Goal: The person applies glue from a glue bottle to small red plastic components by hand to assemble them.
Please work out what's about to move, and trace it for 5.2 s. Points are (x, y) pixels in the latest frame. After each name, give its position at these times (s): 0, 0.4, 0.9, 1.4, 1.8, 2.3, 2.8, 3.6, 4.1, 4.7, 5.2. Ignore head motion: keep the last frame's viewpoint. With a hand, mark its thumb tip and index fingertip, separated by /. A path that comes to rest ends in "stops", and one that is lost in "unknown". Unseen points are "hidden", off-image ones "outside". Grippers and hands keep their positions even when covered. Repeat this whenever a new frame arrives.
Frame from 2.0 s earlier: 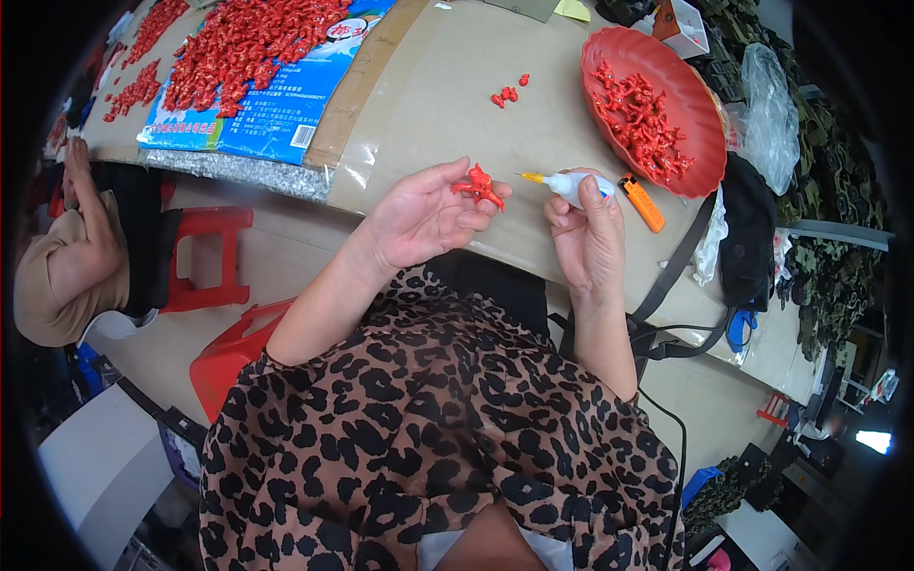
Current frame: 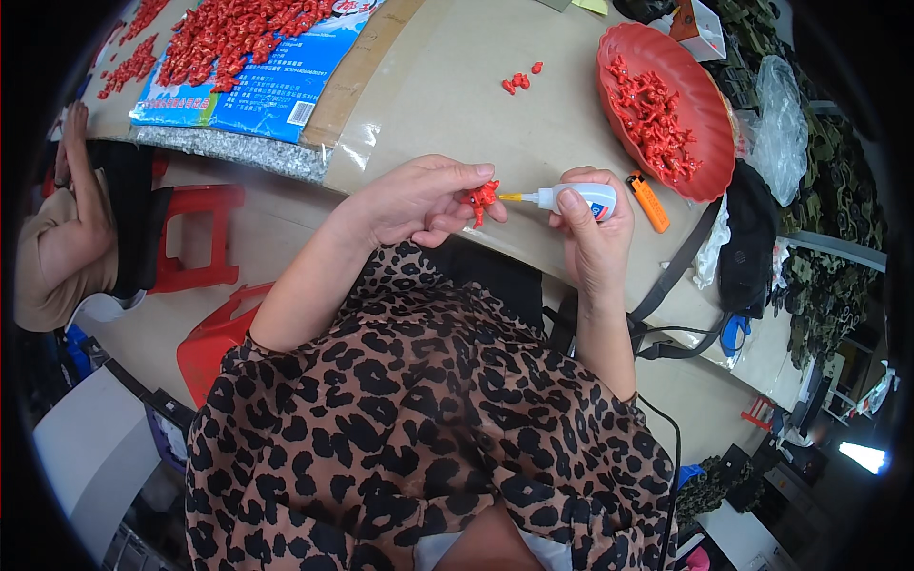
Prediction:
white glue bottle with yellow nozzle: (574, 200) (576, 199) (575, 200) (583, 177) (582, 142) (535, 81) (591, 167) (599, 247) stops
red plastic figurine: (483, 198) (483, 197) (483, 197) (484, 187) (488, 185) (493, 191) (500, 198) (525, 213) stops
small red plastic piece: (507, 86) (507, 86) (507, 86) (507, 86) (507, 86) (531, 114) (555, 146) (550, 219) (546, 224) (543, 219) hidden
left hand: (491, 166)/(497, 218) (491, 166)/(498, 218) (490, 167)/(497, 216) (481, 166)/(510, 190) (478, 167)/(510, 174) (486, 185)/(512, 169) (495, 202)/(508, 172) (517, 211)/(521, 202) (519, 217)/(524, 210) (520, 218)/(525, 209) (522, 225)/(535, 210)
right hand: (567, 194)/(575, 186) (567, 194)/(578, 185) (566, 196)/(578, 187) (594, 177)/(592, 156) (601, 130)/(588, 121) (514, 91)/(527, 86) (563, 150)/(552, 144) (554, 229)/(560, 220) (552, 237)/(556, 227) (554, 228)/(553, 224) (554, 231)/(556, 231)

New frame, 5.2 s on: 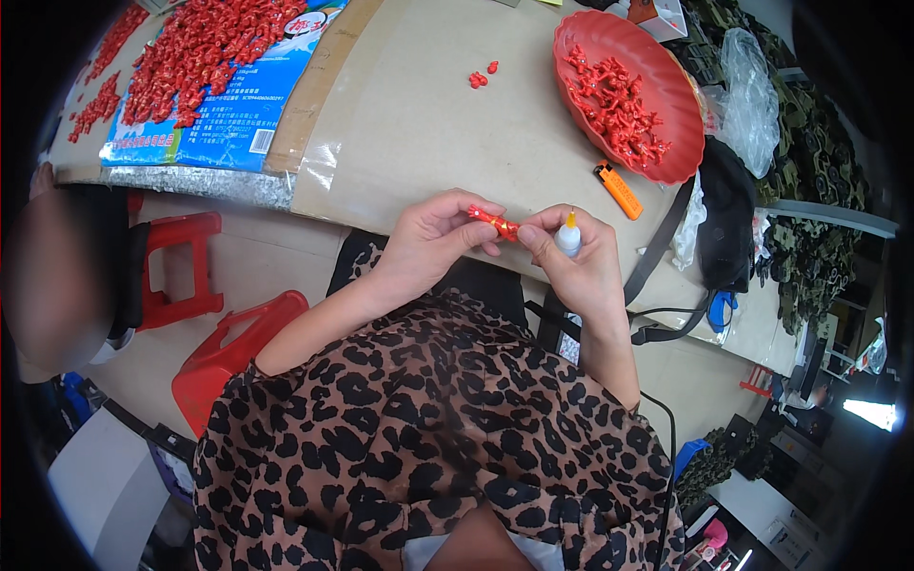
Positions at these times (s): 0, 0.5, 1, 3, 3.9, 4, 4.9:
white glue bottle with yellow nozzle: (568, 238) (564, 238) (557, 233) (553, 223) (551, 223) (550, 224) hidden

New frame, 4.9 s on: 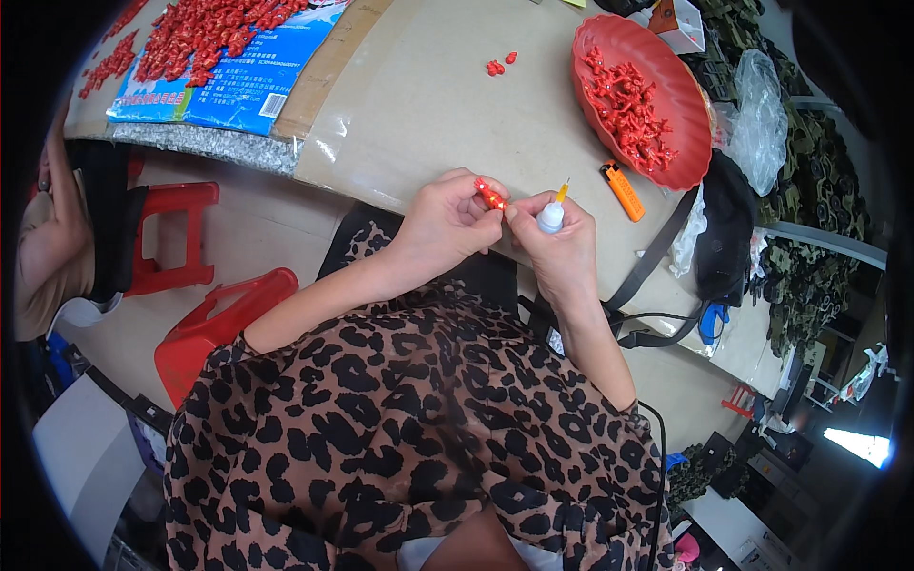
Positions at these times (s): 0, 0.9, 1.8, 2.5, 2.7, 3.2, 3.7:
white glue bottle with yellow nozzle: hidden (554, 216) (563, 220) (556, 219) (555, 220) (559, 244) (569, 221)
red plastic figurine: hidden (490, 197) (499, 203) (500, 205) (498, 204) (508, 211) (501, 205)

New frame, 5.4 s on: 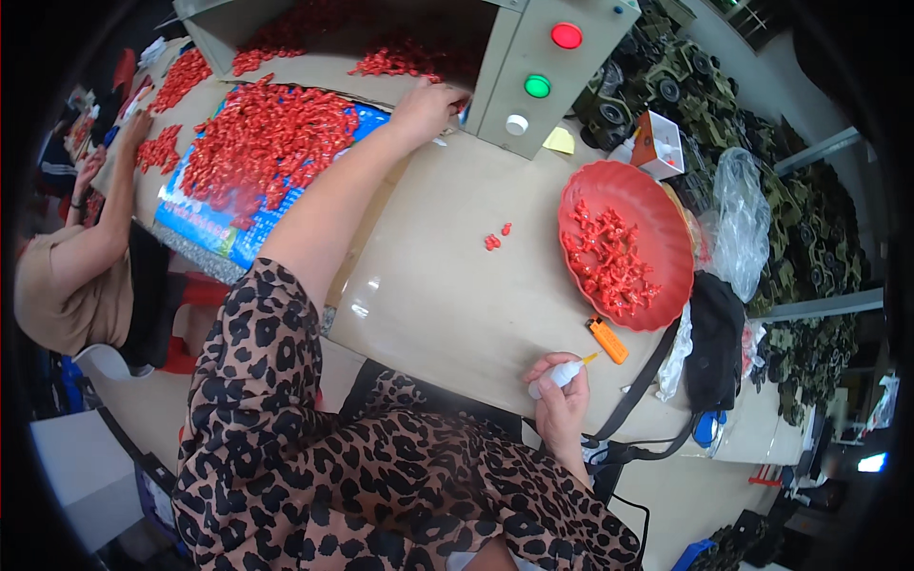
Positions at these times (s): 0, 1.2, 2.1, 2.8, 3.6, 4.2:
white glue bottle with yellow nozzle: (561, 375) (554, 361) (563, 341) (544, 361) stops
red plastic figurine: hidden (461, 342) (473, 328) stops
left hand: (451, 108)/(464, 94) (466, 356)/(470, 330) (479, 339)/(480, 306) (477, 342)/(476, 320) stops
right hand: (543, 382)/(554, 360) (558, 367)/(562, 341) (574, 344)/(569, 328) (537, 363)/(547, 348) (523, 365)/(545, 351) (528, 365)/(546, 350)

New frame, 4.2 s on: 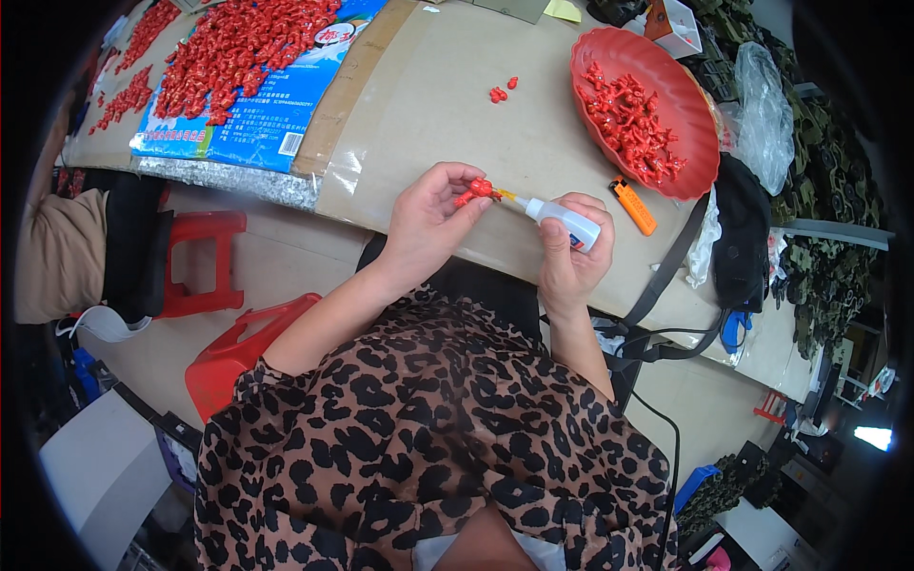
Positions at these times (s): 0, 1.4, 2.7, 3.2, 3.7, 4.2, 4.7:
white glue bottle with yellow nozzle: (564, 223) (557, 227) (549, 227) (553, 226) (555, 225) (553, 191) (539, 184)
red plastic figurine: (480, 188) (476, 190) (475, 190) (475, 190) (475, 191) (479, 194) (492, 204)
left hand: (488, 204)/(484, 179) (482, 204)/(470, 185) (481, 205)/(469, 186) (481, 204)/(469, 185) (480, 203)/(470, 185) (485, 206)/(477, 189) (498, 219)/(497, 202)
right hand: (548, 224)/(568, 208) (544, 225)/(560, 214) (530, 226)/(553, 216) (535, 224)/(555, 213) (535, 223)/(556, 213) (585, 185)/(562, 183) (574, 176)/(548, 176)

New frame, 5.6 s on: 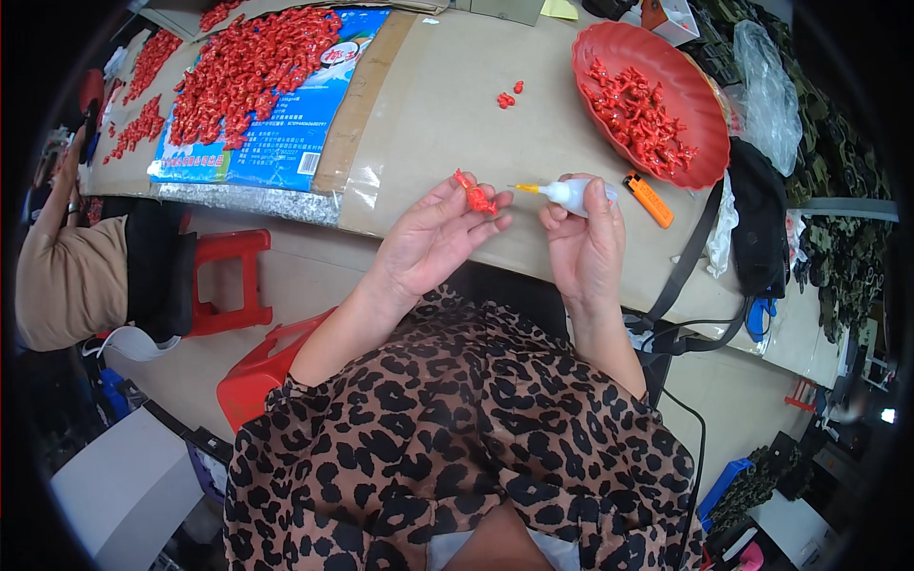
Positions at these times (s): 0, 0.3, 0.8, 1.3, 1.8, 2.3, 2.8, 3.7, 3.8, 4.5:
white glue bottle with yellow nozzle: (574, 194) (578, 202) (568, 210) (567, 212) (592, 202) (580, 207) (572, 211) (571, 210) (580, 201) (563, 100)
red plastic figurine: (476, 197) (474, 205) (476, 219) (478, 220) (494, 192) (487, 174) (485, 175) (486, 174) (484, 173) (496, 203)
left hand: (459, 190)/(476, 188) (461, 192)/(482, 188) (474, 201)/(493, 207) (477, 201)/(495, 209) (480, 192)/(481, 184) (483, 191)/(470, 181) (481, 193)/(467, 185) (480, 191)/(469, 187) (477, 189)/(467, 178) (481, 195)/(490, 194)
right hand: (607, 184)/(578, 182) (593, 192)/(580, 187) (566, 204)/(569, 194) (562, 207)/(568, 198) (629, 196)/(597, 188) (597, 201)/(584, 194) (575, 203)/(574, 197) (573, 204)/(575, 198) (589, 201)/(586, 191) (547, 103)/(551, 99)

